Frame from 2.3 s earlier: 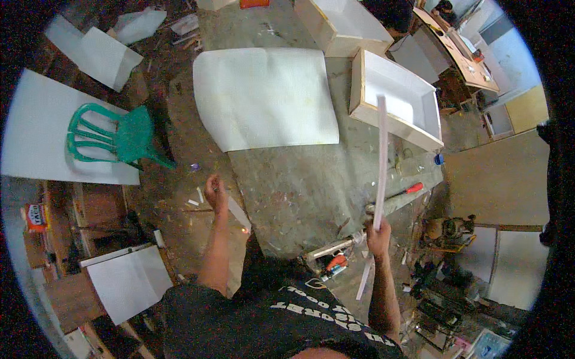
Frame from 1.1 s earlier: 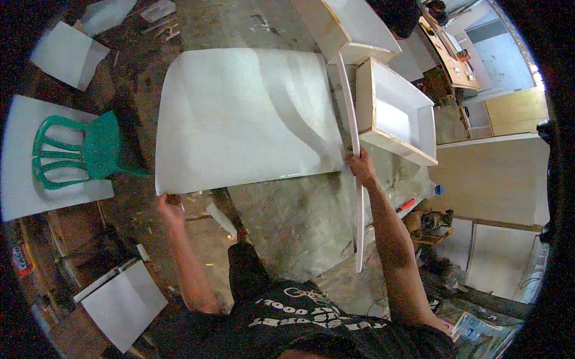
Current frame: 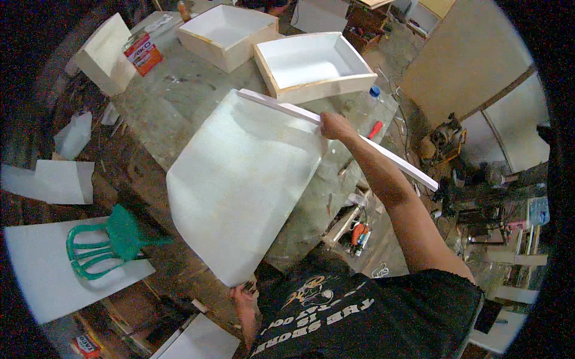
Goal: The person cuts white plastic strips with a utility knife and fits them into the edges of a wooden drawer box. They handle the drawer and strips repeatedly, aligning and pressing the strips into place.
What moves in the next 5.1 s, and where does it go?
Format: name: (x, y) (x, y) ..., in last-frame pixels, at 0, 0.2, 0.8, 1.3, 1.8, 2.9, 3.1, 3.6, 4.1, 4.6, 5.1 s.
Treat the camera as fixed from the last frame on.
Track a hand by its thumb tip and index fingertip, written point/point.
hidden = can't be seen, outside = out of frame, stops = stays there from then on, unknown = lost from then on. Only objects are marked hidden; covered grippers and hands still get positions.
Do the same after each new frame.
large white plastic sheet: (241, 184) (242, 184) (240, 182) (240, 172) (242, 166) (239, 158) (231, 157) (237, 157) (229, 172) (233, 157) (237, 151)
long white straightedge: (341, 132) (338, 136) (285, 85) (300, 81) (306, 79) (322, 206) (327, 217) (344, 197) (331, 223) (316, 219) (327, 238)
left hand: (240, 284)/(240, 284) (244, 290)/(241, 287) (210, 257)/(211, 251) (200, 233)/(194, 235) (200, 218)/(195, 216) (193, 217)/(191, 212) (170, 209)/(171, 204) (164, 201)/(175, 195) (190, 251)/(190, 243) (212, 230)/(216, 225) (217, 255)/(213, 247)
right hand: (326, 129)/(325, 125) (325, 131)/(322, 126) (274, 88)/(278, 81) (286, 79)/(288, 74) (293, 78)/(292, 71) (313, 231)/(319, 225) (317, 238)/(328, 231) (337, 240)/(346, 231) (324, 249)/(331, 242) (319, 258)/(327, 254) (306, 276)/(317, 274)

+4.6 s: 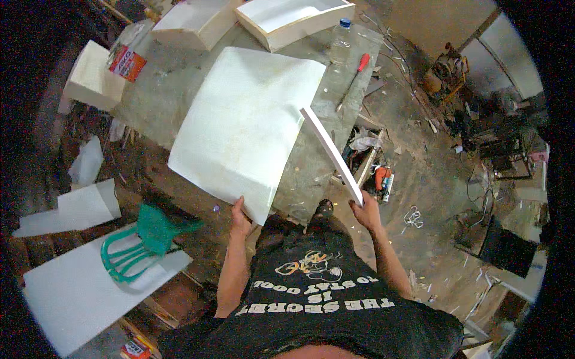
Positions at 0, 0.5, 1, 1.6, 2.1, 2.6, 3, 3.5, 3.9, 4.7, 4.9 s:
large white plastic sheet: (244, 126) (247, 120) (252, 123) (252, 123) (252, 123) (252, 123) (252, 126) (260, 123) (265, 122) (257, 107) (257, 107)
long white straightedge: (340, 163) (355, 181) (348, 220) (339, 259) (311, 269) (300, 242) (268, 196) (312, 207) (324, 217) (366, 217) (377, 229)
left hand: (241, 199)/(244, 194) (252, 224)/(246, 218) (229, 189)/(232, 173) (264, 65)/(256, 49) (274, 45)/(265, 28) (289, 61)/(288, 49) (310, 61)/(308, 59) (307, 51)/(307, 50) (308, 47)/(306, 45) (371, 224)/(369, 224) (402, 190)/(399, 199)
right hand: (351, 202)/(358, 196) (343, 224)/(353, 220) (317, 250)/(324, 251) (321, 268)/(325, 270) (282, 275)/(284, 280) (278, 255)/(281, 254) (253, 236)/(259, 230) (283, 219)/(285, 221) (297, 229)/(306, 232) (330, 280)/(329, 275) (326, 307)/(322, 306)

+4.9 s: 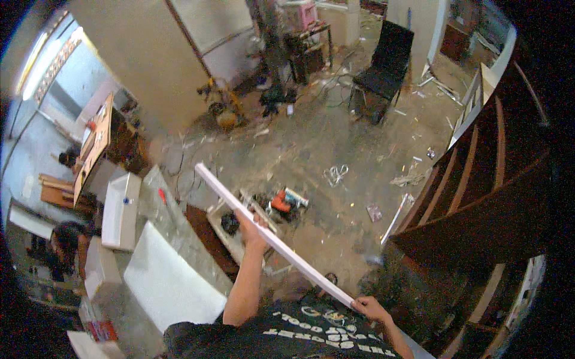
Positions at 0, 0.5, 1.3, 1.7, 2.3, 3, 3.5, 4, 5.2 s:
long white straightedge: (271, 239) (288, 168) (223, 140) (316, 146) (291, 101) (328, 98) (354, 98) (367, 118) (376, 154)
red utility knife: hidden hidden hidden hidden hidden (337, 35) (362, 42) (327, 56) (254, 110)
left hand: (234, 209)/(250, 210) (281, 170)/(295, 171) (236, 142)/(239, 150) (310, 137)/(313, 143) (301, 95)/(303, 99) (336, 78)/(339, 81) (366, 95)/(367, 97) (378, 114)/(379, 116) (376, 142)/(377, 145)
right hand: (351, 304)/(352, 306) (334, 213)/(336, 212) (376, 132)/(376, 136) (371, 49)/(371, 50) (360, 78)/(360, 80) (342, 34)/(337, 32) (361, 42)/(361, 41) (332, 54)/(328, 56) (263, 105)/(265, 110)

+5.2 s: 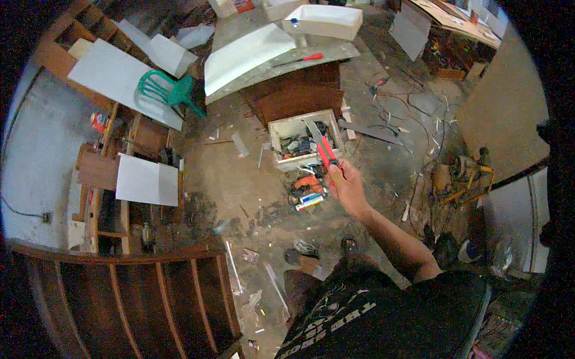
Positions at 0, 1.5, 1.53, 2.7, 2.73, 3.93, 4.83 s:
long white straightedge: (278, 292) (131, 130) (132, 130) (201, 48) (204, 47) (217, 103) (210, 122)
red utility knife: (325, 150) (142, 129) (144, 129) (191, 78) (194, 80) (180, 125) (176, 151)
left hand: (287, 302)/(287, 302) (140, 132)/(138, 132) (141, 130)/(139, 129) (193, 59)/(199, 61) (195, 58)/(202, 61) (185, 115)/(195, 120) (195, 116)/(203, 118)
right hand: (331, 166)/(328, 169) (145, 132)/(146, 130) (147, 131)/(148, 129) (184, 83)/(193, 78) (187, 85)/(196, 81) (183, 115)/(185, 122) (172, 145)/(180, 152)

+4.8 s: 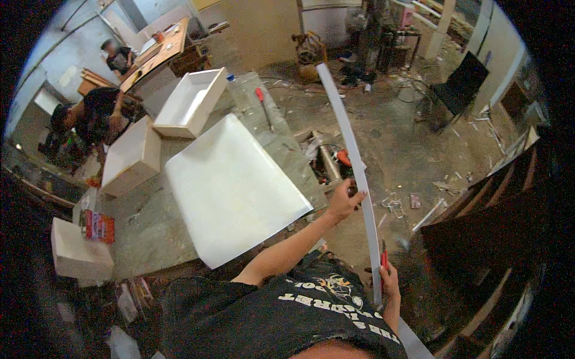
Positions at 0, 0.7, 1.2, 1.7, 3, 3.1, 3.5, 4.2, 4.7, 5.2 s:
long white straightedge: (361, 180) (268, 177) (262, 169) (265, 172) (269, 171) (271, 182) (271, 179) (270, 171) (268, 170) (271, 176)
red utility knife: (385, 258) (311, 230) (303, 220) (303, 217) (315, 215) (334, 211) (284, 151) (236, 117) (235, 117) (255, 140)
left hand: (364, 191)/(361, 185) (261, 174)/(256, 167) (250, 157)/(248, 154) (251, 158)/(248, 154) (253, 158)/(244, 147) (253, 157)/(243, 143) (257, 163)/(244, 142) (261, 168)/(248, 145) (260, 167)/(246, 143) (258, 166)/(245, 142)
right hand: (379, 267)/(379, 261) (312, 241)/(317, 231) (303, 229)/(308, 219) (304, 226)/(309, 217) (313, 221)/(320, 211) (323, 216)/(331, 209) (284, 161)/(288, 147) (237, 125)/(238, 116) (237, 126)/(235, 115) (260, 149)/(255, 138)

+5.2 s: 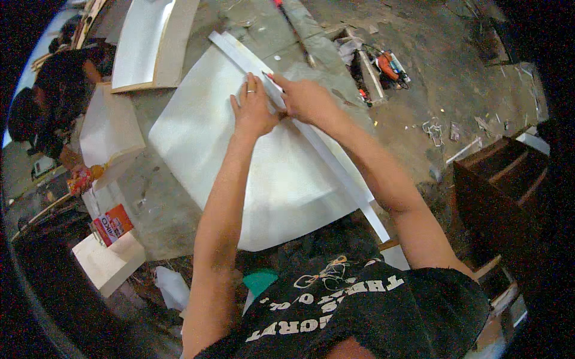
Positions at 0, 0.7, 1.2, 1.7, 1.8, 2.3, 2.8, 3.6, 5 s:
long white straightedge: (305, 132) (302, 124) (312, 133) (321, 149) (323, 149) (319, 151) (319, 148) (319, 150) (320, 133)
red utility knife: (274, 80) (366, 200) (409, 194) (377, 171) (374, 171) (369, 174) (372, 164) (401, 160) (382, 192)
narrow white plastic strip: hidden hidden hidden hidden hidden (316, 131) (319, 123) (340, 123) (337, 118)
left hand: (284, 115)/(254, 77) (277, 106)/(247, 71) (290, 105)/(266, 75) (359, 195)/(358, 178) (357, 193)/(356, 178) (351, 195)/(351, 183) (351, 194)/(353, 181) (350, 192)/(351, 180) (342, 179)/(351, 181)
right hand: (287, 97)/(275, 76) (375, 223)/(370, 197) (403, 206)/(410, 202) (370, 184)/(382, 181) (367, 182)/(381, 179) (365, 186)/(372, 177) (370, 177)/(375, 171) (394, 174)/(394, 172) (375, 207)/(377, 194)

